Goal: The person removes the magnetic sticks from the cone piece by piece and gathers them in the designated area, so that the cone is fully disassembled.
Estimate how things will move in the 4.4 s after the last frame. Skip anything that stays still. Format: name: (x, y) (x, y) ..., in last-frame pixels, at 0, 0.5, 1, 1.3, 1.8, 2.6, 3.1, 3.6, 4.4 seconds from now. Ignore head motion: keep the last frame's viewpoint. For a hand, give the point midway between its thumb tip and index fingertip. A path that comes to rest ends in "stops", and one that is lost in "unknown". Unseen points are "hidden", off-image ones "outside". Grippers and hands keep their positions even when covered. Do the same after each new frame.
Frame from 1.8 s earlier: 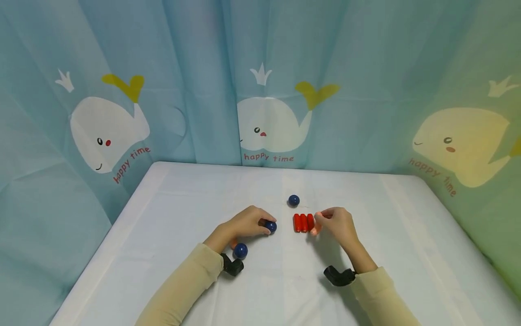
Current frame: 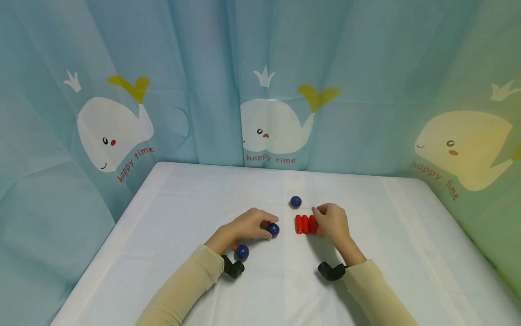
blue magnetic ball: (273, 230) (274, 230) (278, 232) (293, 218) (309, 202) stops
curved peach magnetic stick: hidden (260, 219) (264, 220) (266, 222) (272, 226) (273, 227) stops
left hand: (285, 229) (272, 219) (273, 220) (275, 222) (282, 226) (284, 227) (278, 224) (267, 223) (271, 225)
right hand: (325, 211) (282, 228) (285, 231) (301, 217) (318, 202) (316, 202) (316, 200) (298, 206) (279, 231)

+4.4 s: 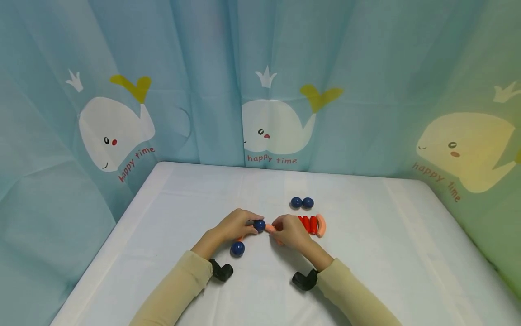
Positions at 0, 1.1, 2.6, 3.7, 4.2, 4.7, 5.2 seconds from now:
curved peach magnetic stick: (275, 231) (319, 223) (329, 225) stops
blue magnetic ball: (259, 225) (259, 226) (259, 225) (262, 230) (267, 229) (280, 225) (309, 209)
curved peach magnetic stick: (241, 238) (241, 238) (241, 238) (247, 229) (253, 227) (257, 228) (257, 227)
right hand: (280, 231) (326, 220) (340, 223) (297, 220) (273, 229) (286, 225) (318, 209)

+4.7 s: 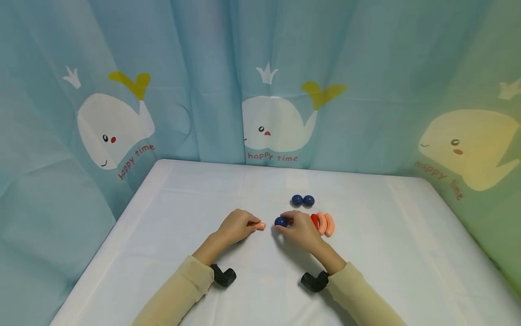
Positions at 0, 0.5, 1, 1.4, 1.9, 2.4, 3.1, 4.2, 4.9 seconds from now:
blue magnetic ball: (281, 223) (310, 207) (323, 202) (323, 203) (320, 202) stops
curved peach magnetic stick: (257, 225) (258, 225) (257, 225) (257, 225) (257, 226) (253, 225) (264, 231) (302, 219) (342, 223)
blue magnetic ball: hidden hidden hidden hidden hidden (239, 234) (245, 234) (256, 227) (272, 209)
left hand: (271, 225) (271, 225) (270, 225) (270, 225) (270, 225) (252, 231) (260, 235) (270, 227) (285, 209)
right hand: (287, 223) (319, 207) (332, 202) (331, 202) (329, 201) (329, 197) (289, 217) (311, 220) (352, 225)

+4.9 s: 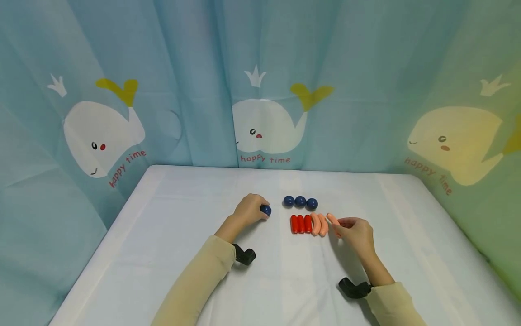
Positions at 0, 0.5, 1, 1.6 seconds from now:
blue magnetic ball: (265, 211) (270, 205) (275, 200) (277, 200)
left hand: (278, 211) (283, 205) (288, 200) (291, 199)

